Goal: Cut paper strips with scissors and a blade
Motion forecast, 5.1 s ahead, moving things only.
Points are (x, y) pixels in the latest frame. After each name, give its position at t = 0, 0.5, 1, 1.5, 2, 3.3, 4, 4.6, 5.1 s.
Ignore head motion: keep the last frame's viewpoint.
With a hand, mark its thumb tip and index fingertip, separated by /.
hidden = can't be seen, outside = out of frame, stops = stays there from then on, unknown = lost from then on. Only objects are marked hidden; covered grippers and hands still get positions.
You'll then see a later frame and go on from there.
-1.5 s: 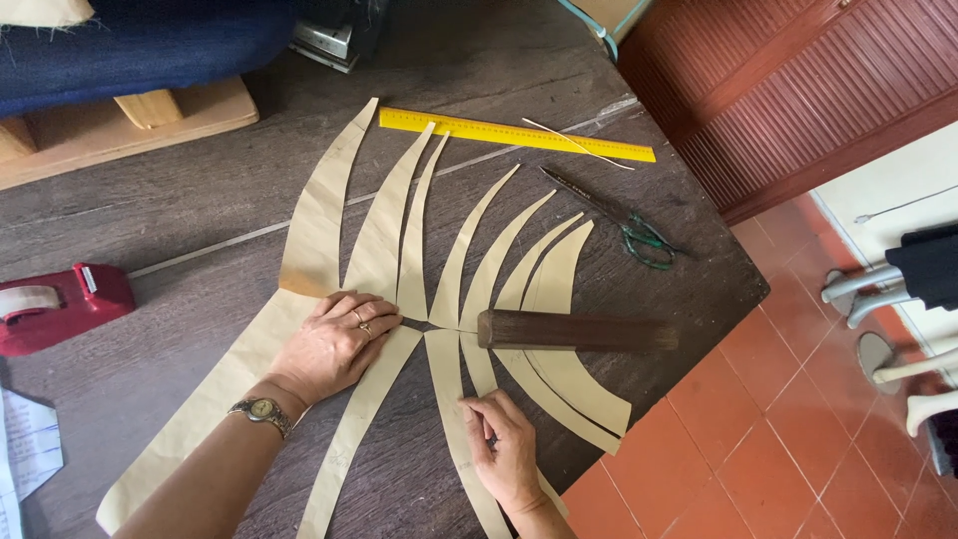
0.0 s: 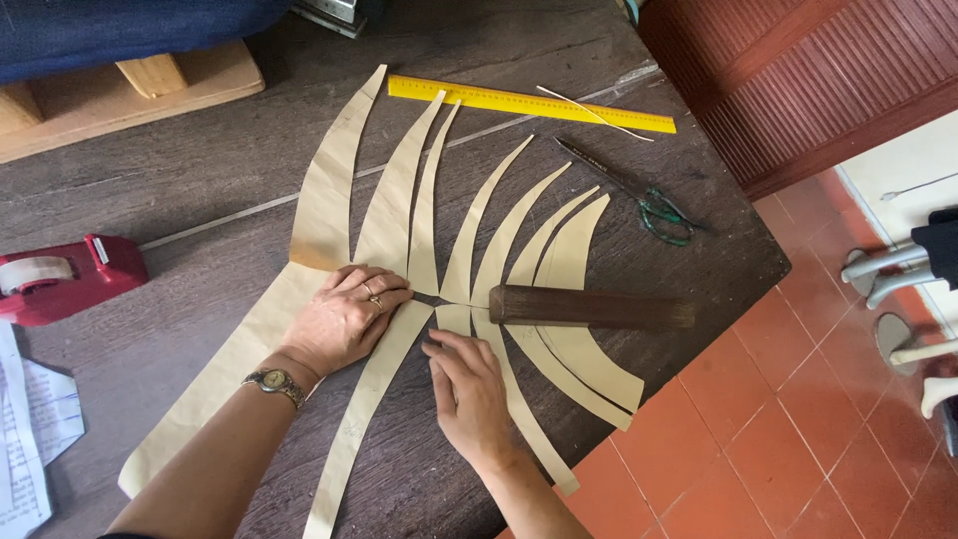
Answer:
left hand: (394, 308)/(412, 292) (395, 310)/(411, 293) (396, 313)/(412, 296) (352, 362)/(369, 336) (323, 414)/(341, 396) (361, 375)/(373, 350) (396, 291)/(406, 276) (401, 315)/(403, 289) (401, 309)/(401, 293)
right hand: (433, 363)/(422, 345) (418, 359)/(411, 339) (430, 361)/(422, 339) (686, 330)/(661, 346) (691, 330)/(651, 347) stops

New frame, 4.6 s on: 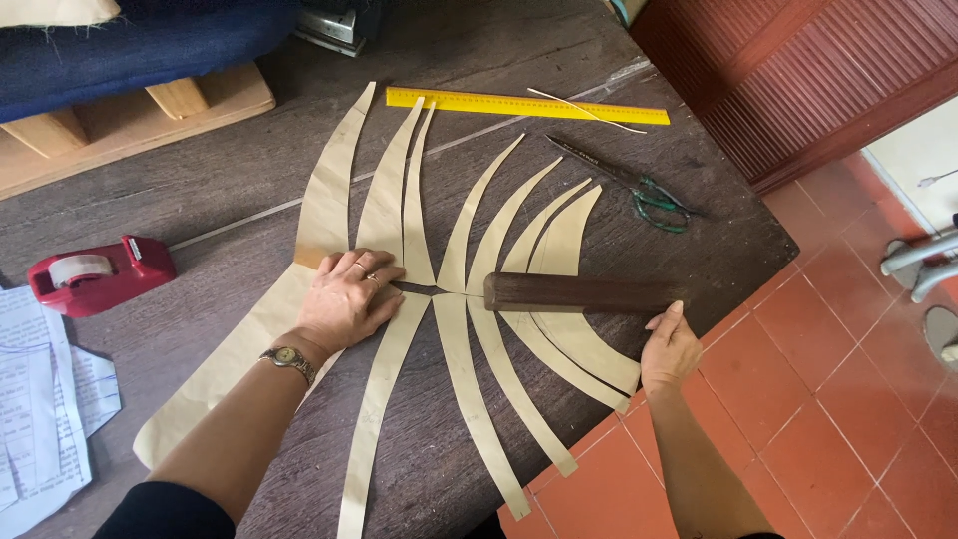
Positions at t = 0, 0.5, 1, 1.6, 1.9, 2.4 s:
left hand: (398, 301)/(399, 277) (398, 295)/(398, 281) (388, 285)/(399, 280) (401, 314)/(407, 295) (402, 316)/(408, 297) (404, 312)/(408, 289)

